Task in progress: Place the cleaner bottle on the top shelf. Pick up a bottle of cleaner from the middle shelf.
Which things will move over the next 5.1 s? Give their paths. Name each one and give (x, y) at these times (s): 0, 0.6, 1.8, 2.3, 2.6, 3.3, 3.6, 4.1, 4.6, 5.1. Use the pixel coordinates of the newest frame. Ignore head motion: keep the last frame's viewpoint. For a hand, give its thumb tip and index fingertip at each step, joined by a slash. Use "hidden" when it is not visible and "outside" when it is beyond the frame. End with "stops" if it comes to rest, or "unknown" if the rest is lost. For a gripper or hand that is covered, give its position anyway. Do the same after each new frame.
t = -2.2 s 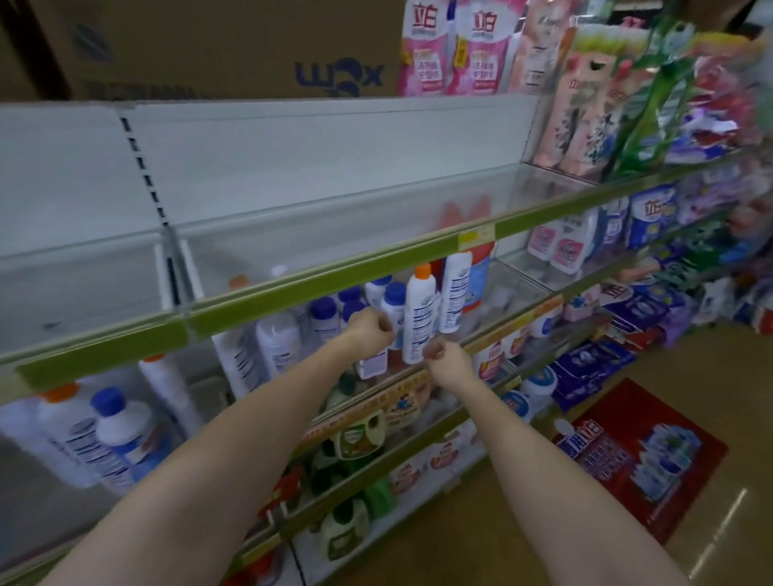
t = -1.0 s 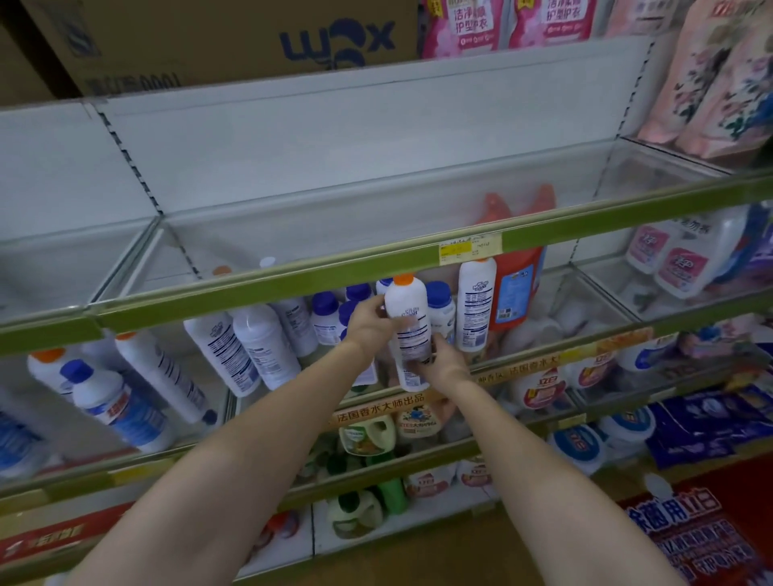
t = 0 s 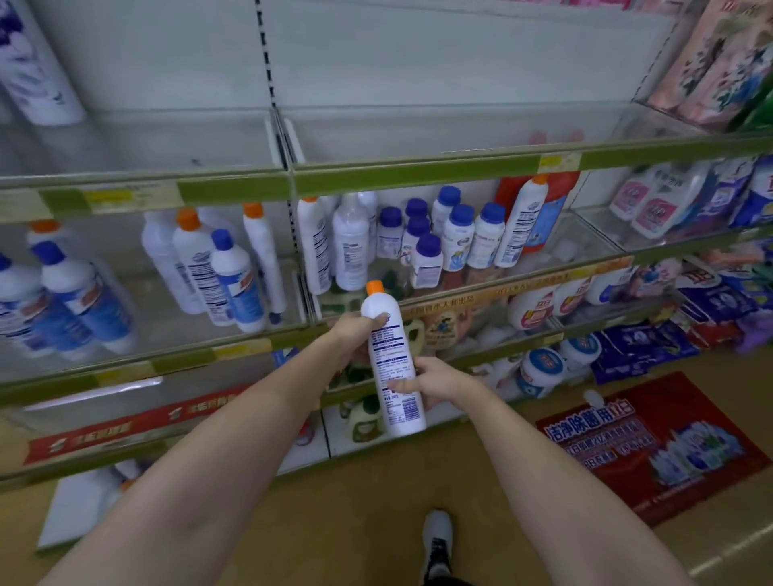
white cleaner bottle with orange cap: (391, 360) (333, 363) (274, 216) (64, 29) outside outside outside outside stops
left hand: (390, 316)/(380, 326) (360, 315)/(320, 320) (302, 164)/(280, 148) outside outside outside outside outside (243, 82)/(242, 84) (460, 194)/(456, 197)
right hand: (386, 387)/(390, 375) (319, 400)/(341, 384) (262, 285)/(266, 244) (54, 122)/(104, 102) outside/(17, 77) outside/(21, 76) outside/(35, 81) (62, 118)/(76, 112) (306, 138)/(301, 134) (497, 235)/(496, 239)

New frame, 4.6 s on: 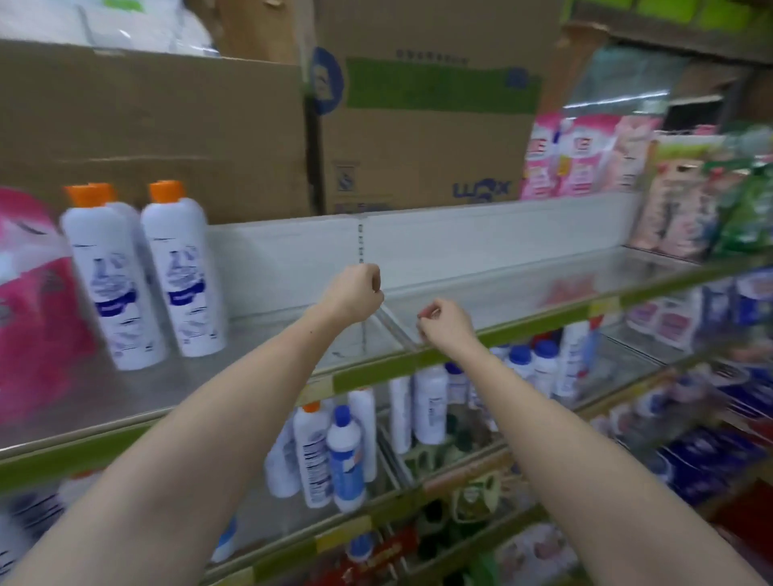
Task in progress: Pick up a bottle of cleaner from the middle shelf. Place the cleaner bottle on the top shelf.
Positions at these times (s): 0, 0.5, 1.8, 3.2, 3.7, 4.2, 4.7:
white cleaner bottle with orange cap: (571, 356) (571, 356) (571, 356) (588, 370) (591, 442) (589, 467) (571, 464)
left hand: (374, 290)/(374, 292) (550, 348)/(547, 350) (568, 354)/(568, 357) (599, 349)/(585, 349) (592, 401)/(570, 409) (570, 405)/(555, 423) (593, 420)/(536, 438)
right hand: (421, 322)/(418, 320) (586, 376)/(585, 380) (605, 384)/(604, 382) (595, 408)/(578, 387) (611, 491)/(584, 468) (620, 520)/(590, 499) (599, 516)/(585, 483)

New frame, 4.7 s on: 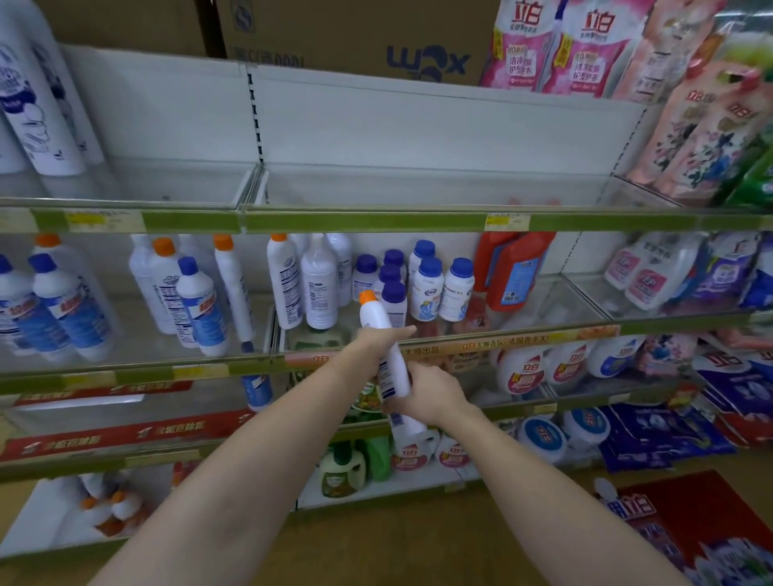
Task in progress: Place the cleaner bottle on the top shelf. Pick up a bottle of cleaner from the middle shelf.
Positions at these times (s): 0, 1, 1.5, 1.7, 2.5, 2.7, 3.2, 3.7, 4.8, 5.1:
white cleaner bottle with orange cap: (390, 362) (382, 323) (326, 255) (255, 202) outside outside outside outside stops
left hand: (423, 327)/(382, 337) (402, 274)/(391, 284) (333, 197)/(324, 203) (256, 129)/(253, 151) outside outside outside outside (3, 234)/(0, 246) (57, 304)/(56, 315)
right hand: (380, 406)/(397, 382) (370, 379)/(376, 352) (311, 314)/(324, 286) (247, 270)/(263, 251) outside outside outside outside (107, 262)/(105, 262) (141, 321)/(139, 322)

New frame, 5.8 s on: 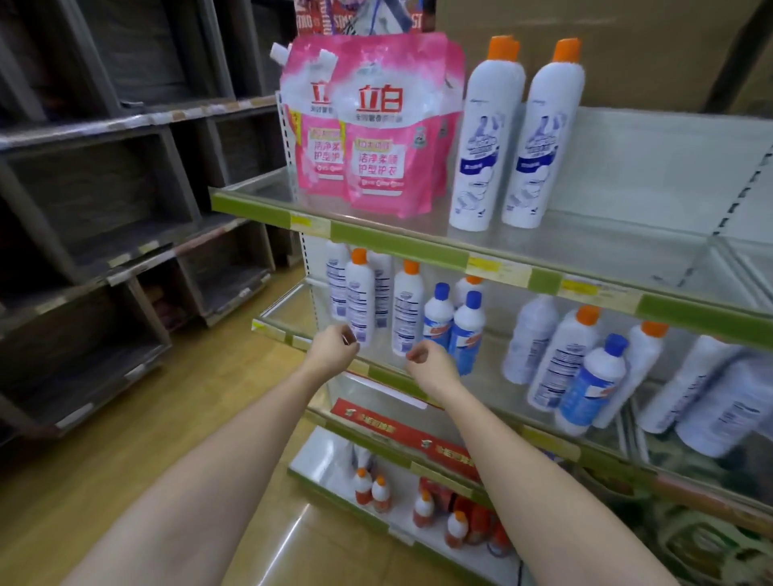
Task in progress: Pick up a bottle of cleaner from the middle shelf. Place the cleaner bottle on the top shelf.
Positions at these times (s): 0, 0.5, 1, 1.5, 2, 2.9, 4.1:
white cleaner bottle with orange cap: (360, 298) (360, 298) (359, 286) (337, 294) (353, 402) outside outside
left hand: (354, 343)/(352, 345) (347, 304)/(343, 313) (367, 285)/(360, 278) (356, 294)/(354, 281) (402, 377)/(403, 364) (640, 544)/(593, 512) (677, 539)/(646, 505)
right hand: (409, 364)/(410, 358) (371, 334)/(378, 321) (350, 325)/(371, 315) (331, 328)/(354, 314) (347, 429)/(368, 423) outside outside/(591, 583)

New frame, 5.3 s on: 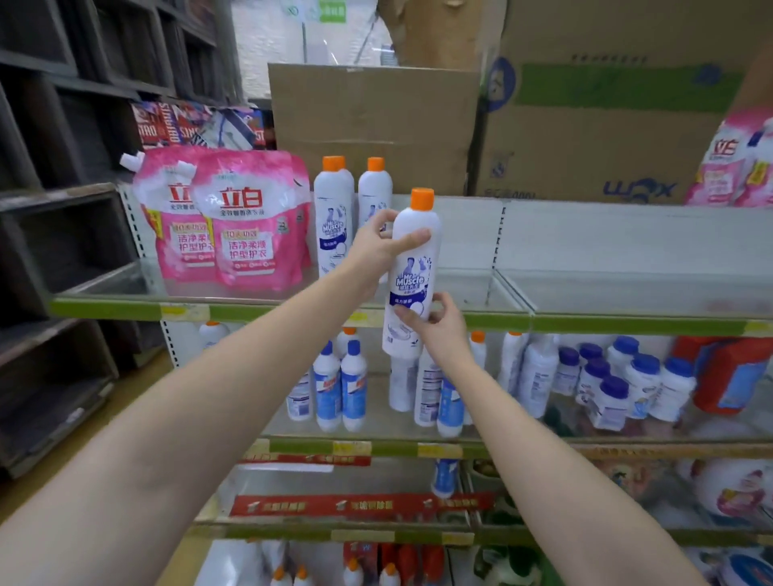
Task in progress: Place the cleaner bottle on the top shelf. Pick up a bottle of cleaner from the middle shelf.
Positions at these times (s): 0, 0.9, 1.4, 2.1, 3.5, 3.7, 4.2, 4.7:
white cleaner bottle with orange cap: (411, 275) (385, 231) (381, 229) (373, 224) stops
white cleaner bottle with orange cap: (300, 393) (300, 393) (300, 393) (300, 393) (300, 393) (300, 393) (300, 393) (298, 373)
left hand: (428, 235)/(408, 227) (394, 197)/(382, 178) (387, 207)/(373, 181) (377, 204)/(364, 182) (272, 407)/(274, 411) (269, 401)/(272, 404) (265, 388)/(269, 386) (286, 386)/(286, 379)
right hand: (395, 309)/(415, 302) (377, 255)/(388, 252) (373, 262)/(388, 254) (370, 267)/(386, 265) (339, 415)/(336, 412) (328, 411)/(325, 407) (293, 404)/(301, 390) (289, 395)/(300, 386)

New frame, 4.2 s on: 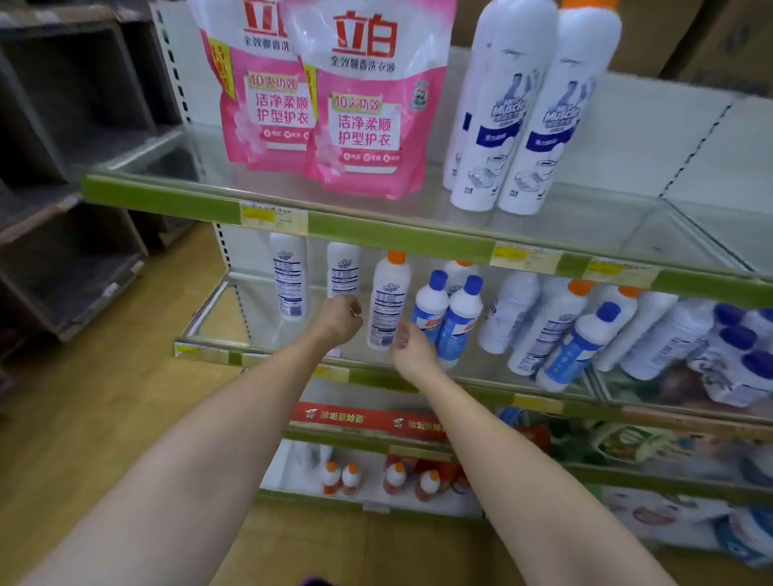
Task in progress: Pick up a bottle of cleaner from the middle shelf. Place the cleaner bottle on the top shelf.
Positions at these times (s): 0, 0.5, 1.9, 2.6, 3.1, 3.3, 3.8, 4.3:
white cleaner bottle with orange cap: (386, 300) (388, 301) (474, 414) (631, 562) (681, 578) (677, 557) (699, 531) (699, 516)
left hand: (354, 317)/(356, 314) (375, 314)/(371, 305) (486, 413)/(479, 400) (647, 484)/(609, 482) outside/(659, 503) (736, 528)/(646, 485) outside/(714, 470) outside/(716, 454)
right hand: (395, 345)/(399, 326) (381, 328)/(390, 317) (470, 455)/(476, 433) outside/(637, 581) outside outside (697, 582)/(666, 534) (697, 564)/(672, 529)

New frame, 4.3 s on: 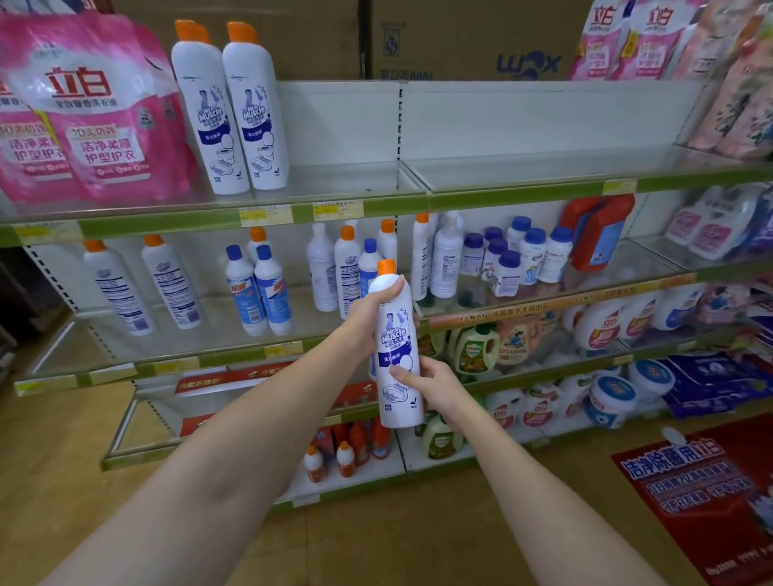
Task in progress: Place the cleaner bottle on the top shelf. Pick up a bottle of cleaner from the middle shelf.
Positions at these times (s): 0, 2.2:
white cleaner bottle with orange cap: (395, 344) (298, 110)
left hand: (408, 287)/(404, 305) (295, 41)/(290, 43)
right hand: (388, 370)/(392, 363) (294, 133)/(311, 136)

